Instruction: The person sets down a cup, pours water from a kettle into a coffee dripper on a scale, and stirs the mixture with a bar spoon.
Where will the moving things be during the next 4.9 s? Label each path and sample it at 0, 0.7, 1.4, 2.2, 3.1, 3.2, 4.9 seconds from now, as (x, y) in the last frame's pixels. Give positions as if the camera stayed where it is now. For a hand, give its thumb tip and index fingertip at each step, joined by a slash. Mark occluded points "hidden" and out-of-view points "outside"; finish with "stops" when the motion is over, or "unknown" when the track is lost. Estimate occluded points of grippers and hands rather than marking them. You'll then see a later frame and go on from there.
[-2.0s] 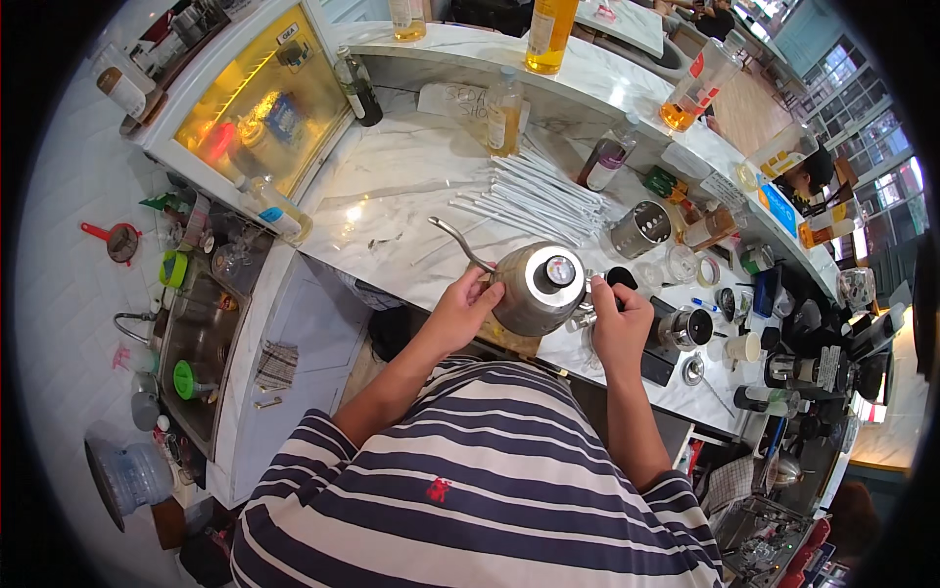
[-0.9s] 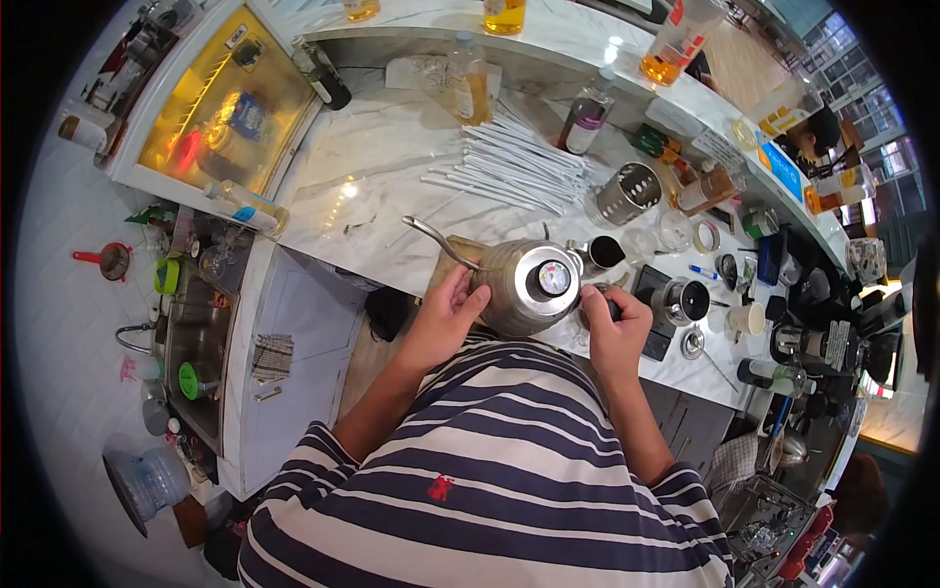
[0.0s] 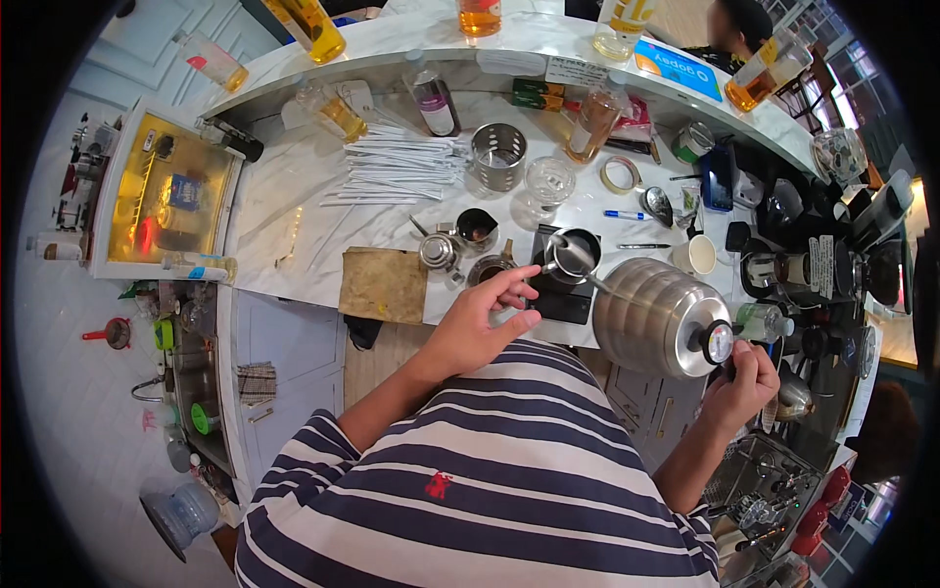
steel gooseneck kettle with thermometer lid: (660, 319) (674, 323) (672, 318) (673, 320) (678, 329) (677, 330) (670, 318)
left hand: (531, 315)/(534, 267) (547, 285)/(539, 252) stops

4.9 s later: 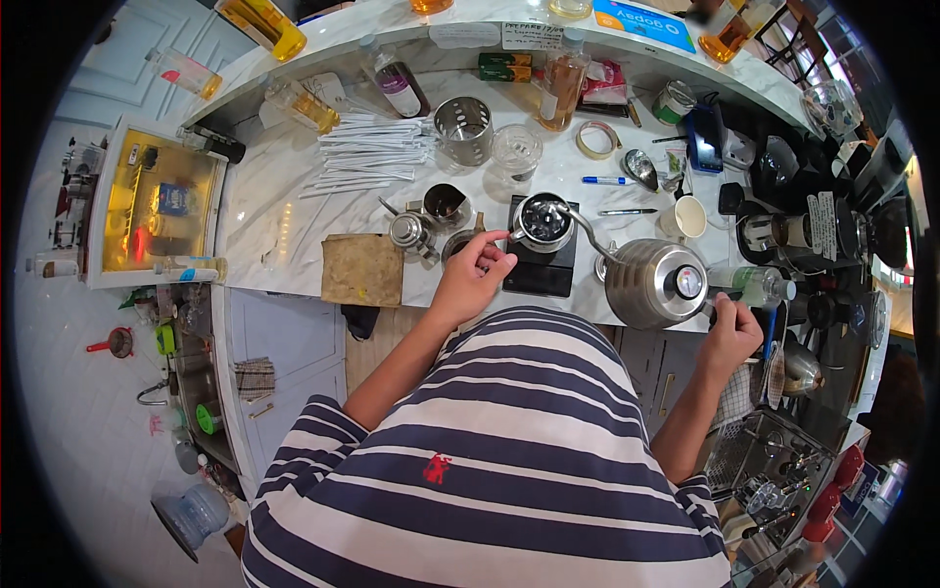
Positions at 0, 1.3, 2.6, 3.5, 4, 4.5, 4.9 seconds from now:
steel gooseneck kettle with thermometer lid: (655, 284) (669, 289) (647, 325) (628, 334) (622, 336) (617, 338) (625, 344)
right hand: (721, 291)/(717, 318) (735, 294)/(731, 326) (711, 342)/(700, 377) (693, 358)/(678, 392) unknown

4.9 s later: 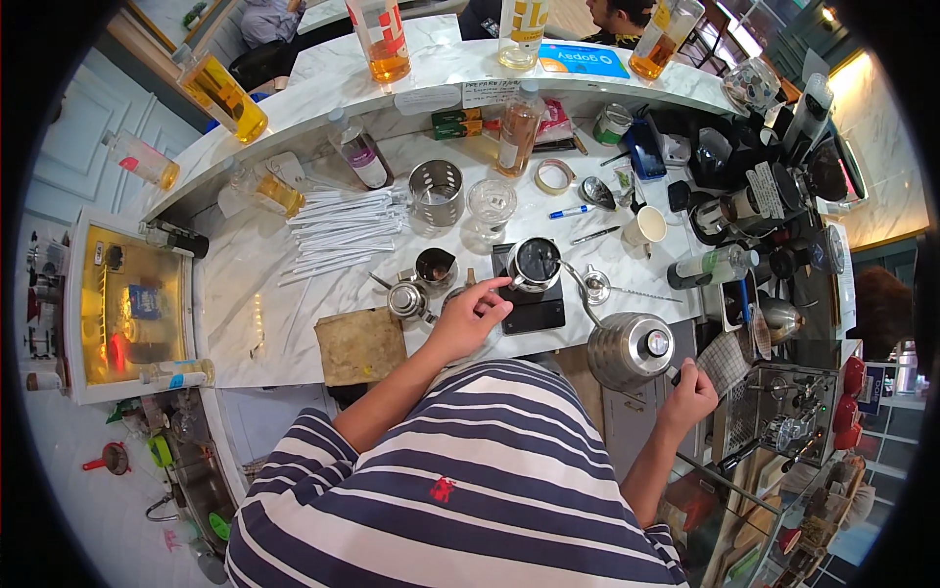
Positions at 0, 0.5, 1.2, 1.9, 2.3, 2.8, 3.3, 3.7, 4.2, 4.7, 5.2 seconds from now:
steel gooseneck kettle with thermometer lid: (630, 350) (623, 344) (622, 330) (620, 317) (609, 329) (554, 348) (398, 378) (360, 356) (365, 344) stops
left hand: (506, 306)/(506, 280) (507, 306)/(506, 279) (505, 295)/(500, 274) (514, 302)/(492, 281) (554, 335)/(531, 279) (497, 374)/(469, 310) (352, 389)/(329, 345) (315, 340)/(308, 321) (321, 331)/(314, 313) (330, 371)/(321, 352) (439, 369)/(438, 348)

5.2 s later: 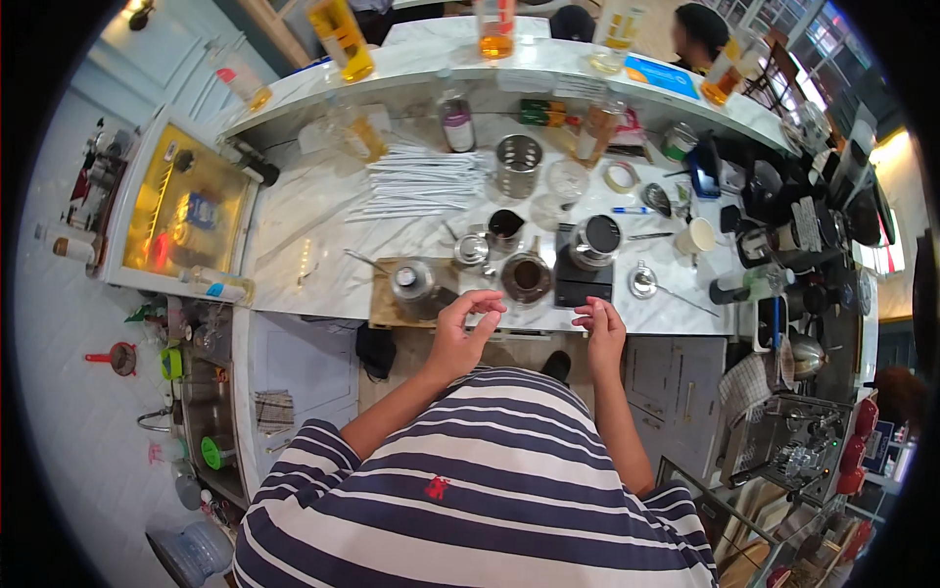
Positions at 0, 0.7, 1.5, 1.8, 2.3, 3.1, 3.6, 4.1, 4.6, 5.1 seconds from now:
long metal bar spoon: (680, 297) (673, 298) (703, 281) (707, 254) (673, 239) (640, 273) (646, 272) stops
left hand: (494, 312)/(497, 293) (609, 324)/(609, 309) (582, 307)/(581, 291) (562, 272)/(555, 256) (569, 258)/(564, 246) (576, 255)/(571, 257) stops
right hand: (597, 300)/(586, 297) (665, 283)/(660, 292) (697, 272)/(687, 275) (689, 243)/(676, 242) (643, 230)/(635, 232) (618, 253)/(616, 247) (623, 250)/(620, 248) stops

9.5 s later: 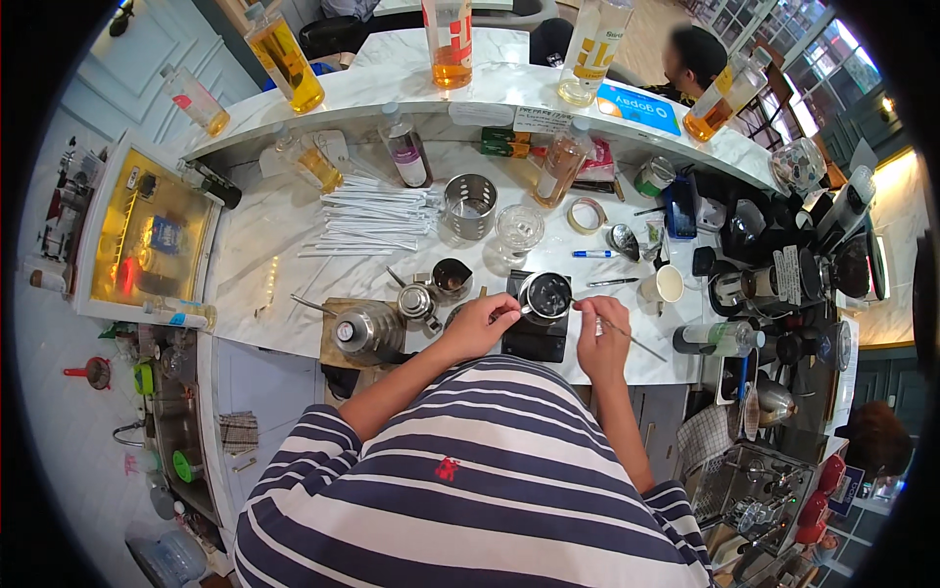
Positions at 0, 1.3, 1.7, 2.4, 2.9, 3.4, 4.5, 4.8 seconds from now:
long metal bar spoon: (608, 323) (608, 315) (606, 306) (610, 301) (607, 311) (604, 309) (615, 303) (612, 303)

